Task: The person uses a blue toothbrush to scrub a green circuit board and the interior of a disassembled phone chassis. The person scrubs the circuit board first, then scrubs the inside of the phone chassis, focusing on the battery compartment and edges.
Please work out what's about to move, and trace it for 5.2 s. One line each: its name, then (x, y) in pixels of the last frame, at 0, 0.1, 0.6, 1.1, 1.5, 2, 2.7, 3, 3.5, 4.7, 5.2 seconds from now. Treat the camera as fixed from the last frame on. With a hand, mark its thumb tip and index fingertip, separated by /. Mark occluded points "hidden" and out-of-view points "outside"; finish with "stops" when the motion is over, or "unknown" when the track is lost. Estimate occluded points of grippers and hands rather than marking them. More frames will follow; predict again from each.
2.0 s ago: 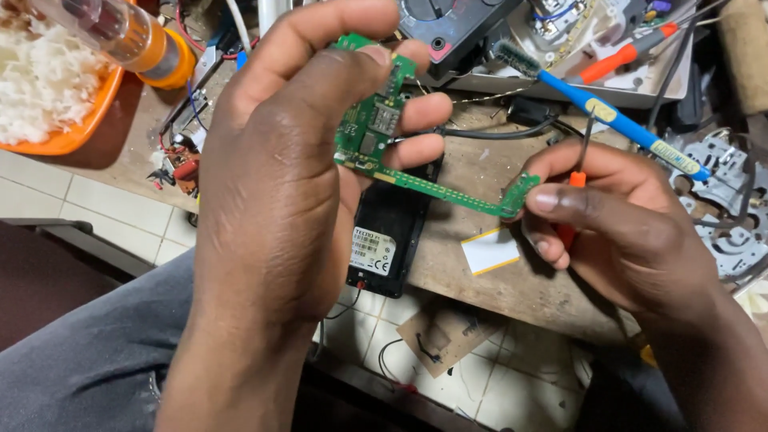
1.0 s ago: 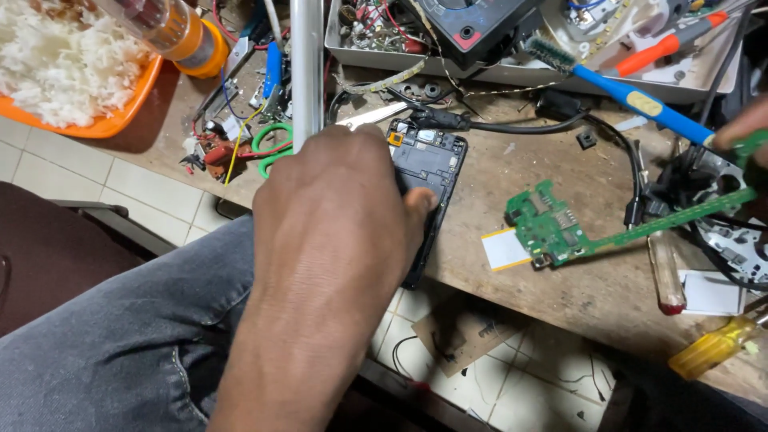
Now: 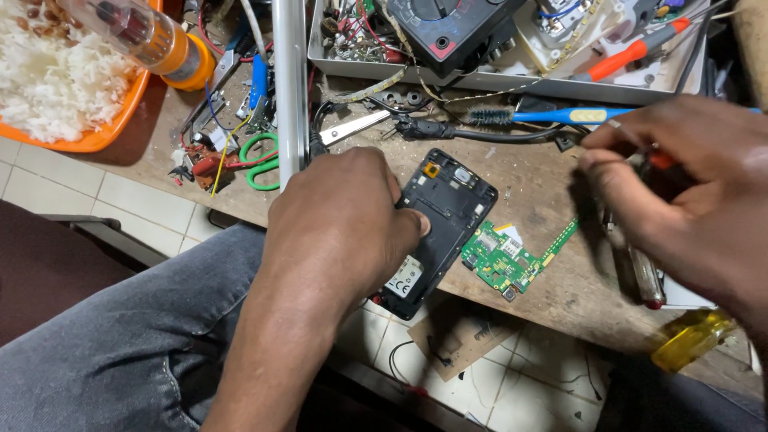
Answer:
black phone chassis: (434, 230) (437, 233) (446, 227) (418, 185) (456, 177) (427, 171) (463, 191) (458, 191) (466, 197) (445, 189) (426, 175)
blue toothbrush: (594, 116) (594, 116) (594, 116) (594, 116) (602, 120) (604, 148) (537, 230) (530, 264) (539, 243) (602, 211) (558, 271)
small orange and gray screwdriver: (658, 158) (625, 174) (545, 189) (530, 186) (514, 242) stops
left hand: (412, 227)/(378, 229) (414, 224)/(391, 220) (423, 214)/(413, 198) (402, 142)/(382, 163) (427, 100)/(453, 99) (357, 53)/(466, 110) (417, 68)/(524, 112) (424, 71)/(515, 122) (400, 57)/(507, 124) (490, 194)/(489, 168) (459, 96)/(461, 96)
right hand: (588, 151)/(586, 149) (561, 171)/(561, 162) (504, 199)/(507, 162) (510, 193)/(501, 163) (619, 132)/(603, 93) (618, 182)/(594, 153) (542, 228)/(532, 240) (543, 232)/(521, 250) (540, 216)/(541, 262) (576, 210)/(592, 253) (568, 264)/(552, 300)

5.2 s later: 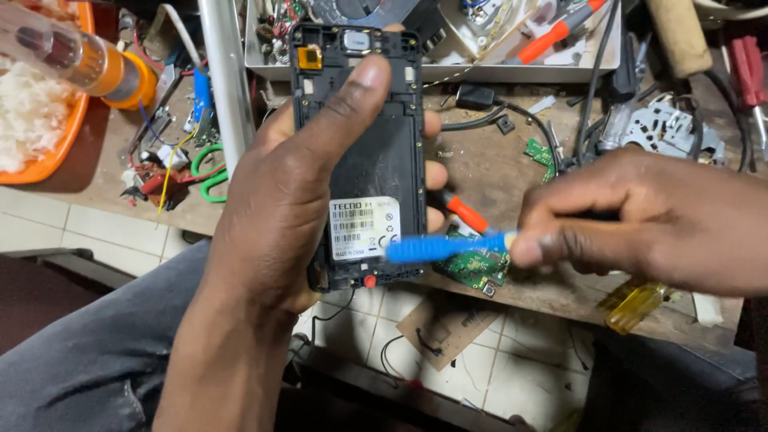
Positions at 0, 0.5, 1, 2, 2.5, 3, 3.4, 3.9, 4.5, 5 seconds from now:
black phone chassis: (366, 158) (387, 177) (400, 171) (440, 189) (439, 198) (439, 198) (420, 201) (425, 192) (401, 166) (398, 167)
blue toothbrush: (514, 241) (519, 248) (490, 259) (532, 202) (516, 193) (536, 173) (505, 181) (573, 142) (562, 239) (542, 152)
left hand: (381, 73)/(399, 78) (405, 95)/(425, 110) (401, 88)/(441, 115) (335, 74)/(485, 79) (339, 74)/(436, 78) (346, 74)/(492, 81) (323, 68)/(467, 72) (323, 74)/(486, 131) (429, 101)/(438, 104) (413, 96)/(426, 109)
right hand: (530, 235)/(521, 273) (531, 260)/(541, 293) (506, 260)/(524, 293) (548, 197)/(546, 216) (535, 203)/(530, 234) (556, 212)/(543, 244) (511, 204)/(513, 245) (573, 177)/(567, 191) (588, 229)/(569, 239) (553, 175)/(551, 199)

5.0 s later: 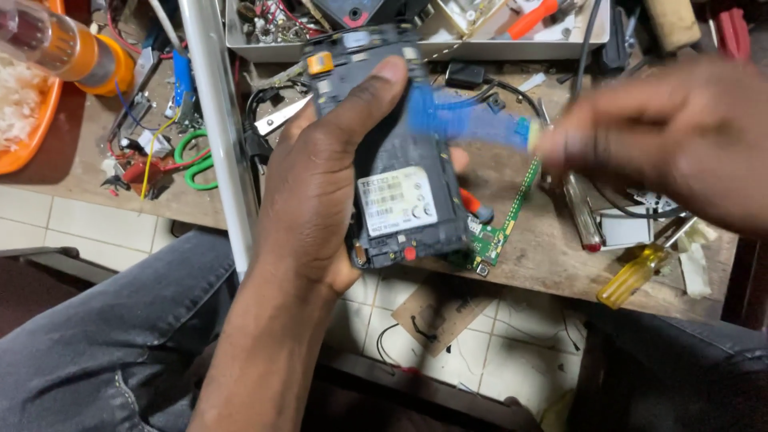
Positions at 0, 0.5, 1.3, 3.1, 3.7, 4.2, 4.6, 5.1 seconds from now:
black phone chassis: (390, 150) (434, 169) (438, 174) (476, 259) (492, 286) (500, 291) stops
blue toothbrush: (534, 136) (570, 100) (603, 82) (662, 210) (676, 226) (678, 234) stops
left hand: (403, 75)/(418, 92) (474, 172)/(485, 133) (483, 153)/(488, 139) (533, 237)/(548, 176) (557, 256)/(568, 207) (561, 262)/(572, 221) (561, 259)/(563, 227) (567, 261)/(565, 219)
right hand: (545, 158)/(544, 183) (562, 133)/(573, 173) (592, 101)/(608, 150) (668, 230)/(666, 225) (681, 245)/(675, 239) (681, 249)/(672, 243) (682, 250)/(672, 239) (684, 251)/(658, 215)

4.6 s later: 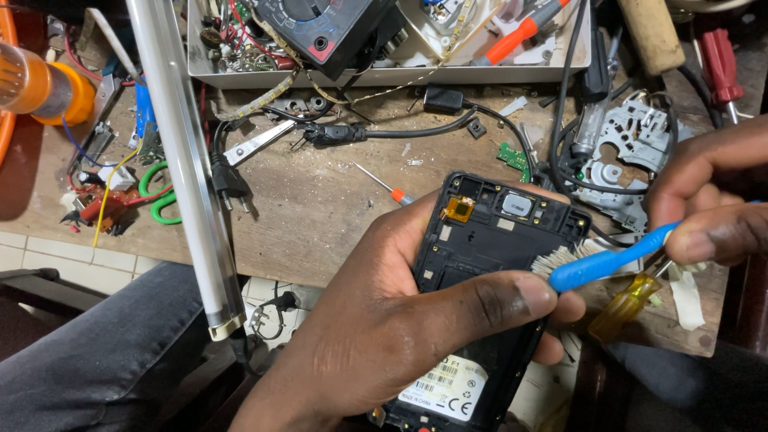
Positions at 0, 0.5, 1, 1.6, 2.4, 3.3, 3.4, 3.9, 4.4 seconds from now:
black phone chassis: (490, 306) (493, 307) (496, 309) (493, 300) (486, 263) (488, 278) (486, 291) (490, 312) (467, 296)
blue toothbrush: (666, 236) (668, 238) (670, 239) (675, 169) (552, 190) (512, 150) (512, 148) (503, 157) (497, 143)
left hand: (548, 276)/(550, 238) (553, 278)/(553, 229) (556, 278)/(559, 229) (522, 276)/(541, 234) (500, 276)/(508, 229) (507, 259)/(507, 219) (511, 260)/(514, 243) (518, 254)/(517, 245) (459, 190)/(453, 244)
right hand: (670, 253)/(660, 242) (671, 254)/(645, 219) (675, 255)/(637, 197) (612, 174)/(617, 160) (514, 229)/(498, 217) (503, 187)/(490, 173) (505, 187)/(492, 170) (499, 197)/(485, 174) (506, 185)/(484, 145)

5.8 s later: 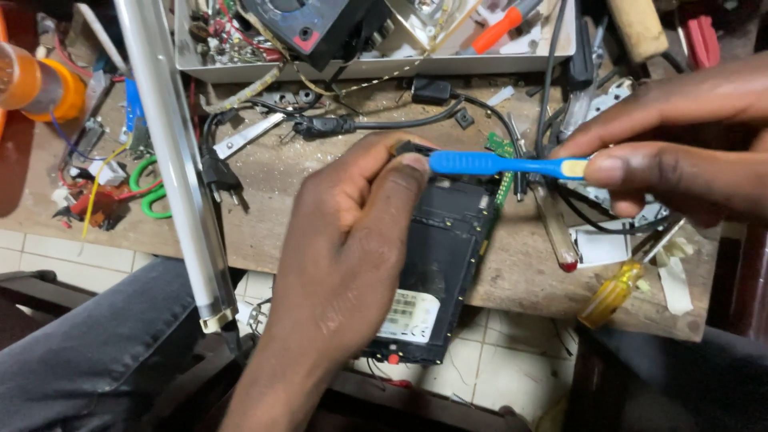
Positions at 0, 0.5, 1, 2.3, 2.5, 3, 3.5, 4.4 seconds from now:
black phone chassis: (434, 258) (457, 273) (469, 280) (491, 283) (483, 279) (483, 281) (472, 278) (483, 275)
blue toothbrush: hidden hidden hidden (522, 149) (512, 144) (501, 151) (497, 159) (508, 122)
left hand: (421, 158)/(462, 178) (456, 183)/(478, 210) (471, 187)/(479, 230) (489, 230)/(517, 182) (483, 225)/(507, 171) (480, 232)/(498, 173) (487, 240)/(497, 200) (480, 221)/(519, 193)

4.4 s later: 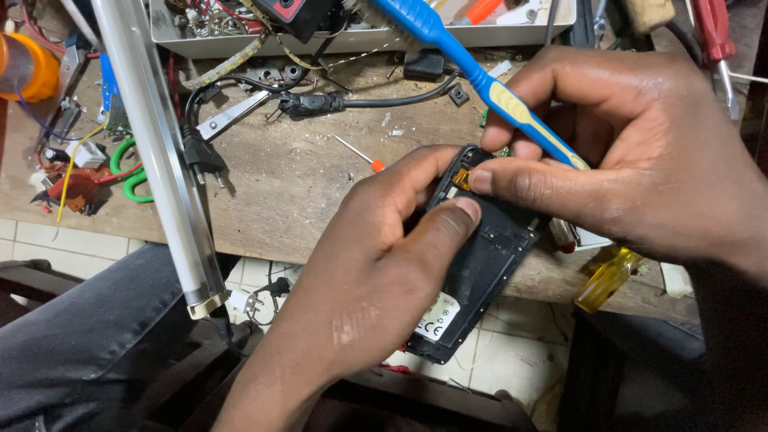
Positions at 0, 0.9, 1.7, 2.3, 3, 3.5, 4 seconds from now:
black phone chassis: (474, 258) (472, 276) (474, 290) (476, 238) (470, 188) (482, 199) (483, 260)
blue toothbrush: (502, 98) (513, 98) (519, 92) (523, 86) (504, 102) (517, 93) (508, 107)
left hand: (470, 202)/(513, 173) (431, 183)/(469, 155) (436, 185)/(472, 159) (450, 179)/(510, 143) (446, 194)/(469, 111) (453, 192)/(472, 126) (455, 174)/(501, 169)
right hand: (477, 182)/(493, 142) (469, 185)/(490, 154) (460, 181)/(486, 153) (467, 170)/(496, 140) (471, 156)/(475, 114) (467, 157)/(482, 120) (460, 157)/(505, 167)

